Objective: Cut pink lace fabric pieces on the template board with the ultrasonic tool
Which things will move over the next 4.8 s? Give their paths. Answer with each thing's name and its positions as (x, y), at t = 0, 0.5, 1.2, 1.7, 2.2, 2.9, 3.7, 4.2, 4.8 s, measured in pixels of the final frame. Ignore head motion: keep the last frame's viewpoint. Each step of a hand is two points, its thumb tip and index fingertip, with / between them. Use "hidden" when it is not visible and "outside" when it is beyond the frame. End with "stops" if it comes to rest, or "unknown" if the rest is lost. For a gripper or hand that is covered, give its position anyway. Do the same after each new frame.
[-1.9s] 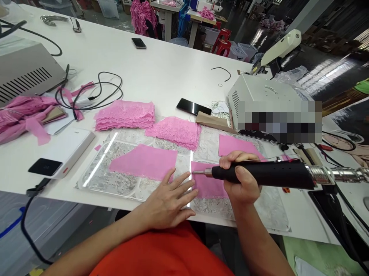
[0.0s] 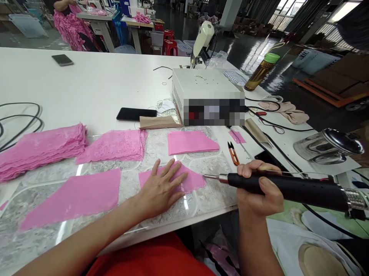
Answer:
black handheld ultrasonic tool: (294, 189) (287, 183) (262, 175) (254, 170) (241, 165) (281, 185) (233, 194) stops
layered pink lace and mesh panel: (179, 179) (179, 179) (179, 179) (179, 179) (179, 179) (171, 177) (151, 173) (115, 187) (92, 201)
layered pink lace and mesh panel: (78, 196) (78, 196) (78, 196) (78, 196) (78, 196) (78, 196) (78, 196) (78, 196) (83, 210)
left hand: (184, 192)/(186, 175) (184, 192)/(186, 174) (184, 193)/(183, 173) (183, 194)/(183, 172) (183, 193)/(182, 171) (194, 204)/(189, 191) (121, 164)/(125, 166) (49, 199)/(51, 202) (25, 242)/(36, 224)
right hand: (260, 180)/(261, 171) (255, 177)/(255, 171) (237, 171)/(238, 164) (231, 167)/(233, 160) (220, 163)/(222, 156) (253, 172)/(256, 167) unknown

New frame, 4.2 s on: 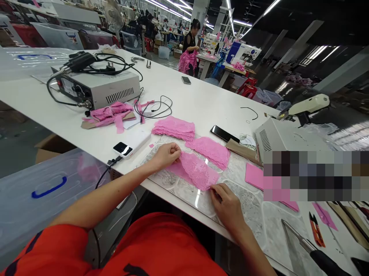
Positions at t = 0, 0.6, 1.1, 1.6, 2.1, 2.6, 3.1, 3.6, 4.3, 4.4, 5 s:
layered pink lace and mesh panel: (197, 170) (185, 168) (193, 150) (174, 124) stops
layered pink lace and mesh panel: (178, 169) (184, 170) (192, 152) (174, 126) hidden hidden hidden hidden hidden hidden hidden
sheer pink lace piece: hidden hidden hidden hidden (209, 146) (209, 146) (191, 167) stops
left hand: (179, 153)/(179, 155) (163, 166)/(167, 161) (170, 133)/(170, 137) (161, 119)/(159, 122) (195, 149)/(195, 148) (198, 145)/(198, 142) (173, 165)/(172, 168) (195, 149)/(194, 147) (195, 145)/(195, 142) (194, 142)/(194, 143) (214, 150)/(206, 147)
right hand: (213, 189)/(209, 188) (203, 188)/(200, 180) (208, 145)/(210, 150) (192, 128)/(190, 129) (215, 160)/(214, 156) (221, 154)/(219, 157) (203, 182)/(201, 185) (210, 154)/(210, 154) (212, 154)/(211, 155) (210, 152)/(210, 153) (215, 135)/(215, 136)

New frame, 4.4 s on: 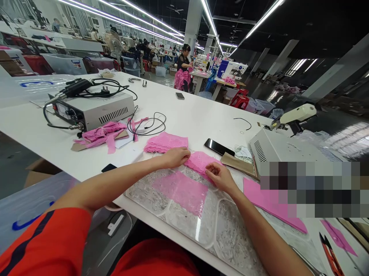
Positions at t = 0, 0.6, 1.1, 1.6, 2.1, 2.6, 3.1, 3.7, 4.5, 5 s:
sheer pink lace piece: (201, 161) (207, 161) (254, 195) (246, 229) (248, 227) stops
left hand: (188, 159)/(188, 160) (208, 167)/(200, 164) (229, 188)/(230, 186) (228, 222)/(236, 221) (245, 200)/(245, 203) (257, 193)/(255, 187) (264, 189)/(262, 183) (264, 189)/(260, 185) (266, 204)/(268, 189) (263, 195)/(258, 196)
right hand: (205, 170)/(205, 170) (208, 151)/(209, 152) (282, 198)/(281, 202) (277, 248)/(279, 245) (287, 236)/(282, 231) (280, 215)/(274, 214) (271, 204)/(267, 198) (266, 196)/(263, 193) (271, 197)/(265, 194) (277, 208)/(271, 202)

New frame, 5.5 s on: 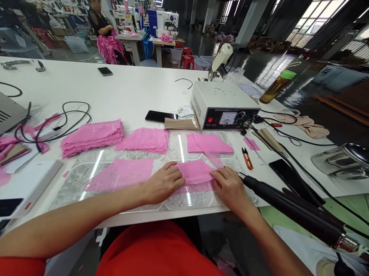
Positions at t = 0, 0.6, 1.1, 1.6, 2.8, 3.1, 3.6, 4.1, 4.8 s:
plain pink mesh piece: (195, 172) (197, 174) (197, 174) (195, 174) (200, 180) (189, 183) stops
plain pink mesh piece: (195, 171) (197, 172) (197, 172) (196, 172) (202, 172) (179, 173) (134, 177) (135, 176) (130, 177)
left hand: (180, 179)/(180, 185) (181, 183)/(181, 189) (180, 185)/(179, 191) (180, 183)/(177, 191) (194, 171)/(191, 177) (180, 172)/(179, 160) (115, 175)/(125, 173) (111, 182)/(122, 177) (104, 178)/(115, 173)
right hand: (216, 176)/(211, 174) (223, 178)/(219, 176) (227, 175)/(215, 169) (217, 181)/(209, 177) (215, 171)/(209, 170) (189, 157)/(181, 157) (158, 171)/(156, 171) (155, 165)/(156, 169) (152, 181)/(150, 185)

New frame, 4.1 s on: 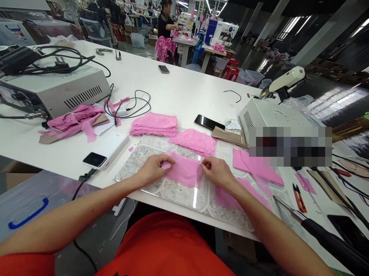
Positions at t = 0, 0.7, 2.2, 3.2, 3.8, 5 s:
plain pink mesh piece: (239, 197) (239, 197) (264, 198) (253, 197) (246, 197) hidden
plain pink mesh piece: (184, 169) (181, 168) (202, 166) stops
left hand: (167, 166)/(174, 165) (162, 161)/(168, 160) (245, 206)/(263, 206) (253, 218)/(268, 217) (250, 218)/(264, 218) unknown
right hand: (203, 165)/(202, 169) (201, 179)/(198, 182) (287, 232)/(283, 219) (280, 231)/(283, 224) (280, 231)/(280, 224) (282, 231)/(282, 220)

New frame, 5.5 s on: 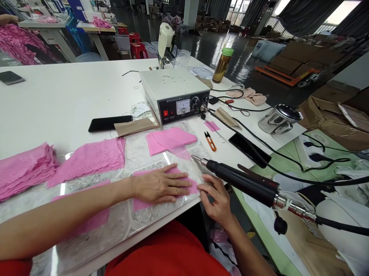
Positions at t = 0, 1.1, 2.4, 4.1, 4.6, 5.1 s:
black handheld ultrasonic tool: (245, 181) (245, 181) (282, 206) hidden (189, 212) (177, 208)
left hand: (176, 202)/(193, 195) (177, 200)/(192, 198) (178, 199)/(193, 196) (141, 192)/(158, 193) (129, 202)/(150, 201) (129, 200)/(151, 199)
right hand: (203, 191)/(198, 188) (210, 190)/(209, 187) (264, 199)/(253, 186) unknown

